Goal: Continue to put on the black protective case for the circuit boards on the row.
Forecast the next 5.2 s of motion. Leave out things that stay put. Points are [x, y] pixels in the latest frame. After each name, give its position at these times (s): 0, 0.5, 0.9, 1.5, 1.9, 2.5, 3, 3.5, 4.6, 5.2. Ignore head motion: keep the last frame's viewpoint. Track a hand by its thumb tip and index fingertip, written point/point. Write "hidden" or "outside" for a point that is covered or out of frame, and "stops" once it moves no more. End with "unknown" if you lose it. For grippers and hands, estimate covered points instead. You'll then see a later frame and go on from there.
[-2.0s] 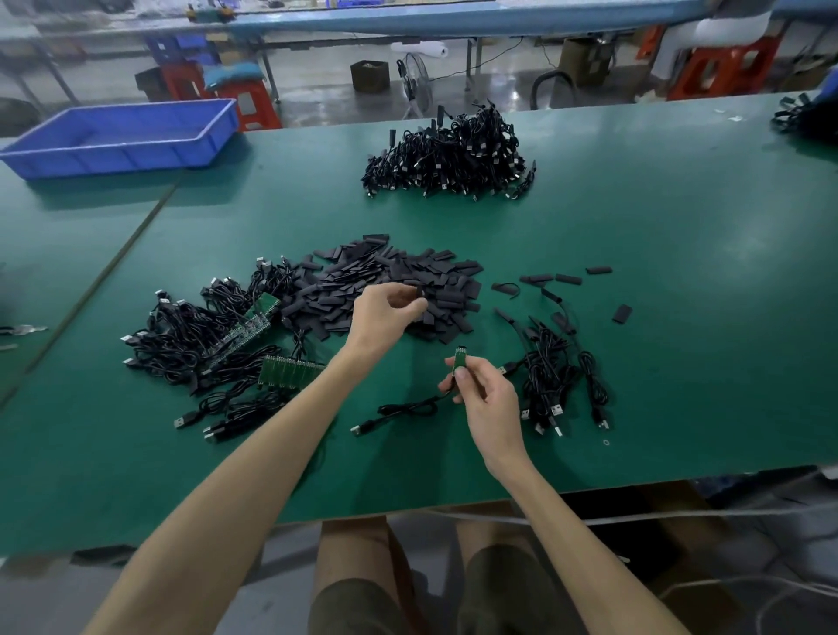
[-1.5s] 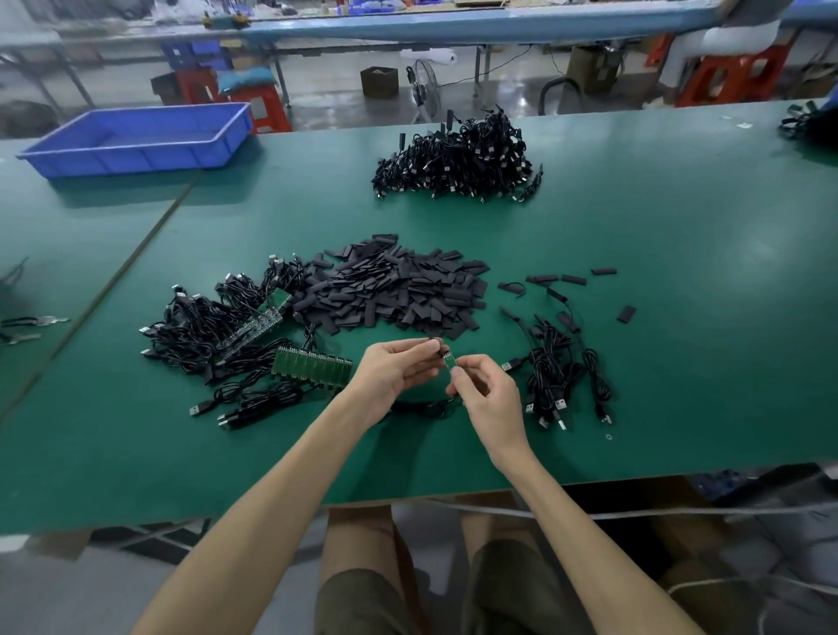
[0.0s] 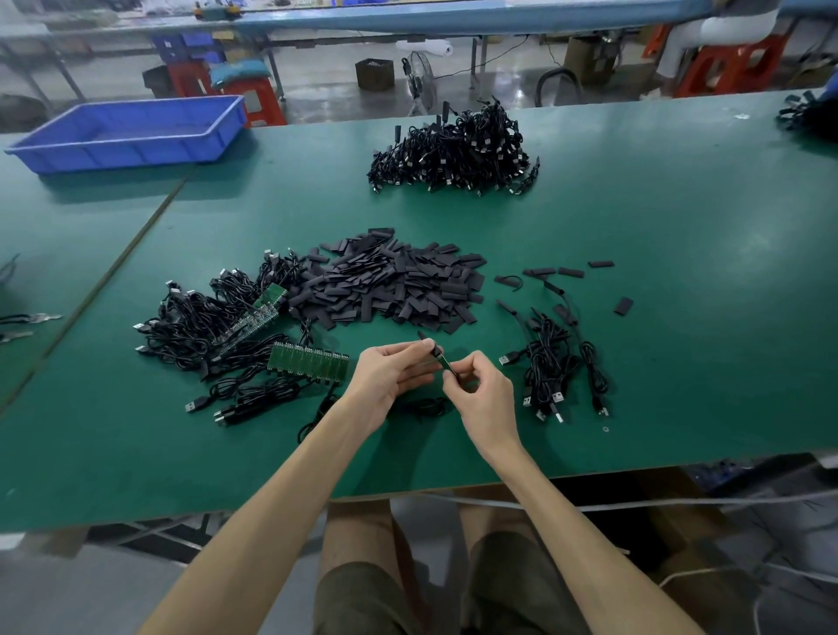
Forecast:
black protective sleeve: [431, 344] [431, 349] [429, 351] [426, 354] [427, 355] [429, 359] stops
left hand: [432, 343]/[435, 348] [435, 346]/[432, 351] [430, 348]/[432, 353] [428, 350]/[426, 340] [429, 351]/[427, 339] [429, 353]/[428, 345] [430, 355]/[426, 356] [428, 360]/[427, 360] [426, 357]/[432, 365] [431, 362]/[437, 368]

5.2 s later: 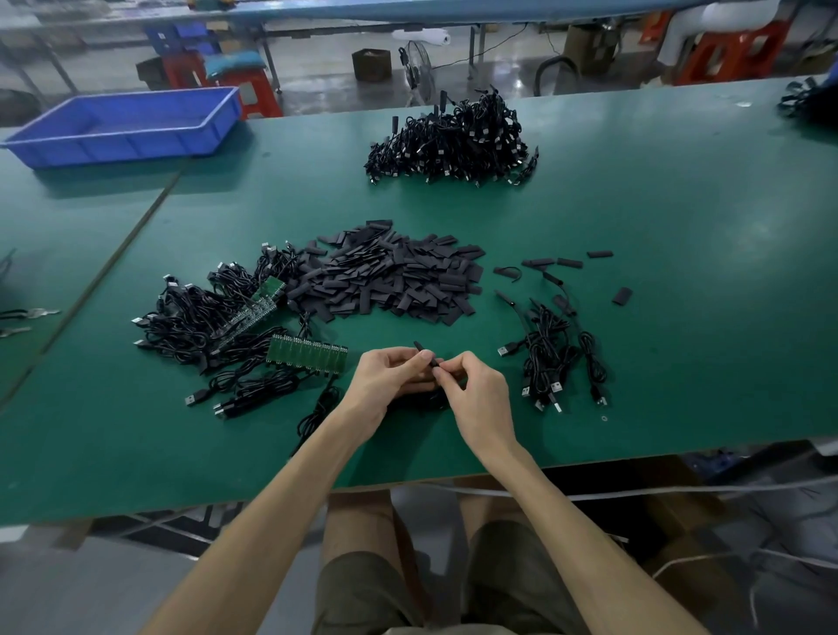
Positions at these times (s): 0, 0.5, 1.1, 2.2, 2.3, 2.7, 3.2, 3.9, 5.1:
black USB cable with small circuit board: [420, 401] [420, 400] [418, 400] [417, 403] [417, 403] [428, 424] [446, 433] [449, 434] [453, 431]
black protective sleeve: [426, 354] [424, 354] [423, 357] [424, 361] [426, 362] [420, 355] [425, 366] [421, 368] [417, 374]
left hand: [430, 353]/[436, 359] [428, 351]/[431, 360] [426, 350]/[430, 363] [428, 355]/[430, 353] [427, 354]/[428, 357] [417, 365]/[429, 339] [398, 366]/[425, 354] [397, 366]/[416, 360] [408, 376]/[415, 366]
right hand: [436, 369]/[444, 373] [434, 365]/[439, 368] [436, 369]/[440, 367] [438, 371]/[442, 370] [438, 371]/[441, 369] [435, 368]/[433, 371] [433, 371]/[432, 379] [430, 368]/[428, 378] [426, 372]/[434, 386]

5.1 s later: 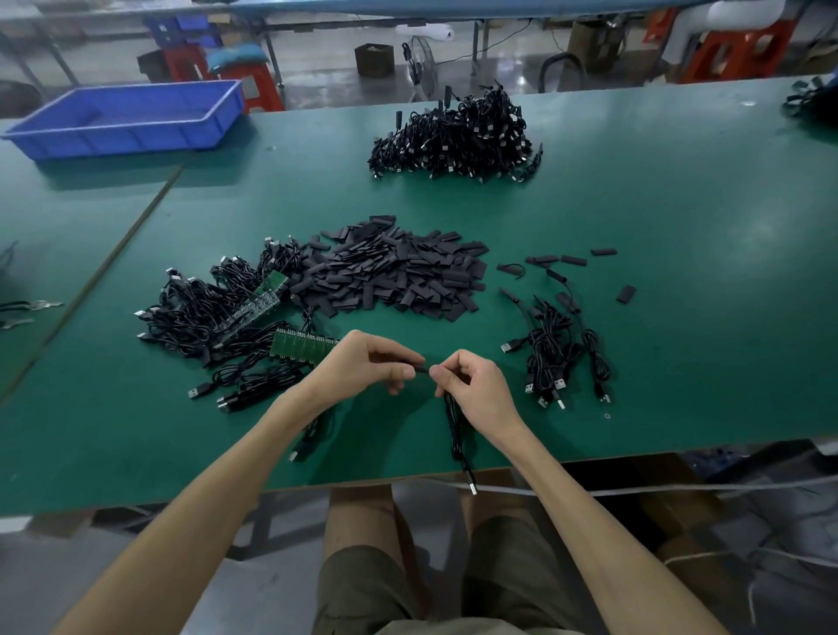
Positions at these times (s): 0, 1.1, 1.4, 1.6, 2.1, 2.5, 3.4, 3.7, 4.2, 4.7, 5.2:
black USB cable with small circuit board: [456, 427] [461, 424] [461, 424] [461, 424] [461, 421] [462, 420] [451, 380] [530, 331] [540, 348] hidden hidden
black protective sleeve: [420, 369] [417, 378] [415, 379] [416, 380] [420, 378] [424, 375] [466, 334] hidden hidden hidden hidden
green circuit board row with attached cables: [308, 347] [308, 347] [308, 347] [308, 347] [308, 347] [308, 347] [308, 347] [308, 347] [308, 347] [299, 355] [376, 365]
black USB cable with small circuit board: [312, 436] [312, 436] [312, 436] [312, 436] [312, 436] [312, 436] [312, 436] [312, 436] [312, 436] [312, 436] [357, 384]
left hand: [411, 372]/[419, 361] [414, 378]/[430, 372] [411, 381]/[425, 375] [413, 380]/[426, 376] [418, 378]/[425, 376] [418, 371]/[426, 370] [470, 359]/[455, 373] [548, 305]/[519, 328] [470, 303]/[480, 297] [353, 339]/[338, 344] [414, 361]/[411, 359]
right hand: [430, 367]/[438, 382] [431, 371]/[436, 380] [432, 372]/[435, 381] [432, 372]/[435, 381] [432, 371]/[435, 378] [434, 368]/[435, 375] [488, 338]/[472, 340] [445, 364]/[445, 379] [446, 361]/[440, 365] [441, 361]/[437, 362] [427, 375]/[427, 369]

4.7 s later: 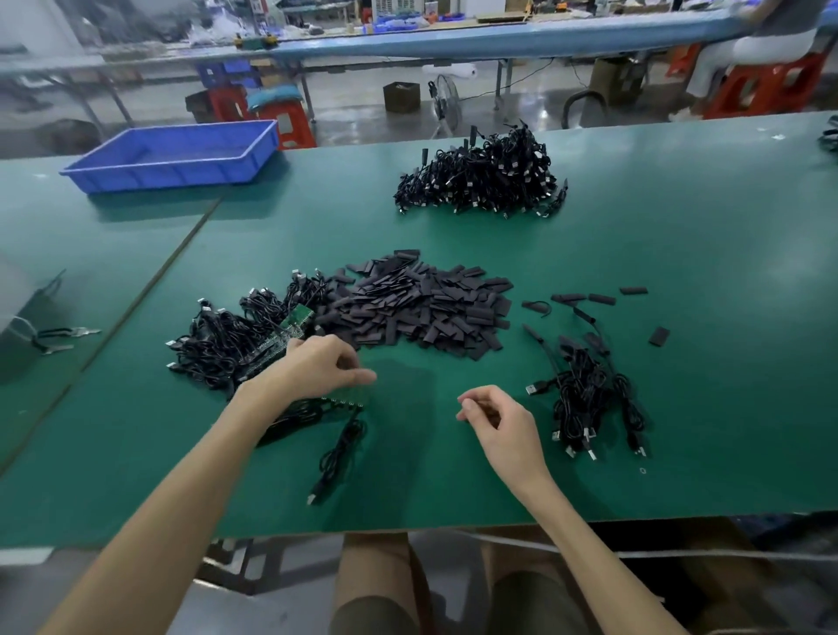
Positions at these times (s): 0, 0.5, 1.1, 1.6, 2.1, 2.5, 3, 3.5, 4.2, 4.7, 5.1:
green circuit board row with attached cables: [321, 393] [398, 408] [409, 410] [393, 398] [332, 391] stops
black USB cable with small circuit board: [339, 454] [385, 455] [416, 456] [445, 433] [491, 463] [489, 464] [489, 471] [500, 486] [518, 481] stops
black protective sleeve: hidden hidden hidden hidden hidden hidden [443, 350] [463, 364] [457, 369] [461, 373] [461, 376]
left hand: [375, 378]/[360, 381] [437, 403]/[433, 401] [451, 403]/[446, 402] [437, 393]/[416, 384] [411, 350]/[405, 348] [436, 333]/[422, 332] [443, 337]/[444, 342] [458, 358]/[466, 360] [452, 371]/[464, 362] [460, 374]/[468, 365] [459, 378]/[466, 368]
right hand: [464, 403]/[460, 404] [449, 417]/[450, 411] [447, 415]/[462, 424] [483, 392]/[480, 398] [500, 390]/[493, 386] [488, 392]/[481, 384] [481, 393]/[474, 378] [482, 393]/[477, 395] stops

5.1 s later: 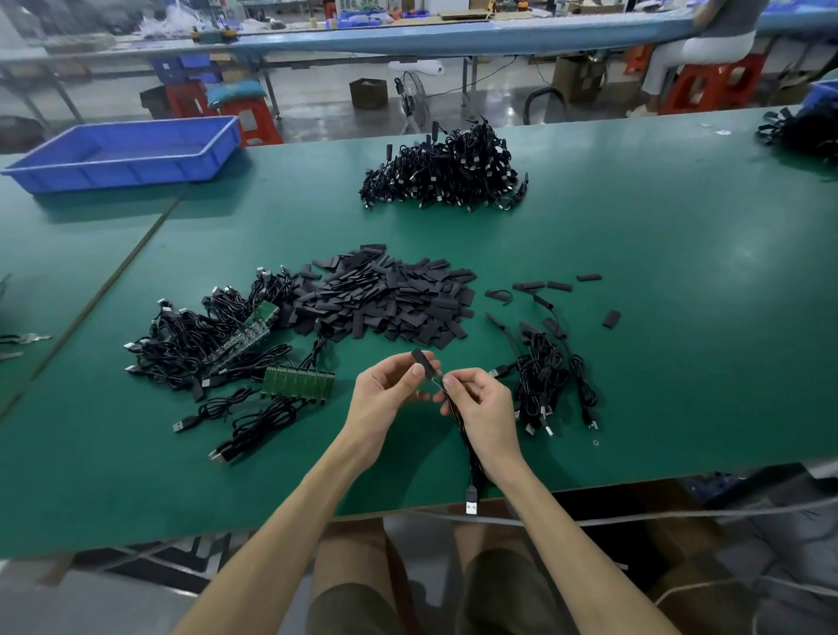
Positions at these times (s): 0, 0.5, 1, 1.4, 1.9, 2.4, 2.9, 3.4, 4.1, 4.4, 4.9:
black USB cable with small circuit board: [471, 453] [472, 453] [466, 450] [465, 460] [464, 462] [460, 465] [459, 469] [460, 473] [462, 467] [459, 467] [453, 466]
black protective sleeve: [424, 363] [424, 363] [418, 367] [402, 378] [400, 392] [397, 392] [404, 406] stops
left hand: [422, 365]/[429, 355] [422, 369]/[428, 360] [417, 367]/[419, 367] [406, 373]/[409, 369] [405, 403]/[413, 389] [402, 397]/[406, 392] [402, 407]/[410, 410] [408, 410]/[414, 412] [388, 399]/[404, 399] [391, 398]/[413, 397] [391, 402]/[410, 404]
right hand: [447, 379]/[443, 383] [451, 375]/[447, 380] [435, 379]/[435, 380] [420, 398]/[422, 387] [423, 402]/[424, 397] [416, 408]/[423, 404] [415, 417]/[417, 413] [412, 417]/[415, 412] [414, 414]/[418, 407] [416, 415]/[420, 410] [415, 416]/[424, 410]

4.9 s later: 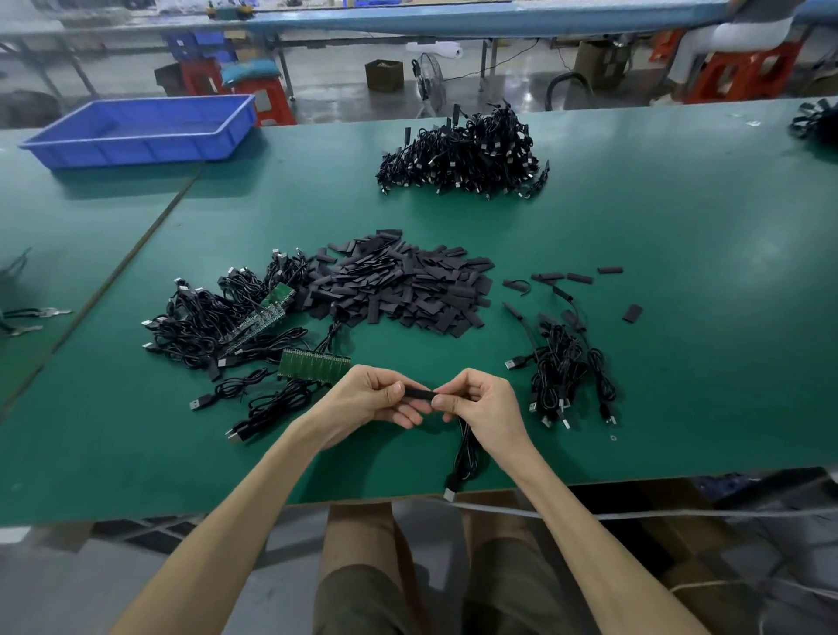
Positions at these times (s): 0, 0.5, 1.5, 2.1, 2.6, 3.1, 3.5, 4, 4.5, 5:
green circuit board row with attached cables: [314, 367] [314, 367] [314, 367] [314, 367] [314, 367] [314, 367] [314, 367] [314, 367] [319, 364] [410, 374]
black USB cable with small circuit board: [467, 454] [468, 458] [467, 457] [467, 456] [467, 456] [473, 416] [488, 343] [597, 369] stops
black protective sleeve: [418, 393] [414, 401] [418, 403] [417, 401] [419, 399] [475, 352] [499, 271] [589, 317] stops
left hand: [407, 388]/[426, 391] [404, 396]/[423, 397] [417, 391]/[425, 401] [408, 394]/[426, 399] [410, 396]/[426, 398] [483, 439]/[456, 426] [501, 343]/[493, 336] [518, 327]/[518, 322] [353, 369]/[351, 369] [431, 379]/[433, 375]
right hand: [430, 403]/[440, 398] [425, 413]/[435, 407] [422, 413]/[437, 408] [425, 411]/[439, 406] [426, 410]/[439, 405] [469, 364]/[481, 357] [475, 363]/[463, 364] [459, 380]/[453, 381] [446, 378]/[443, 376] [439, 387]/[443, 385]

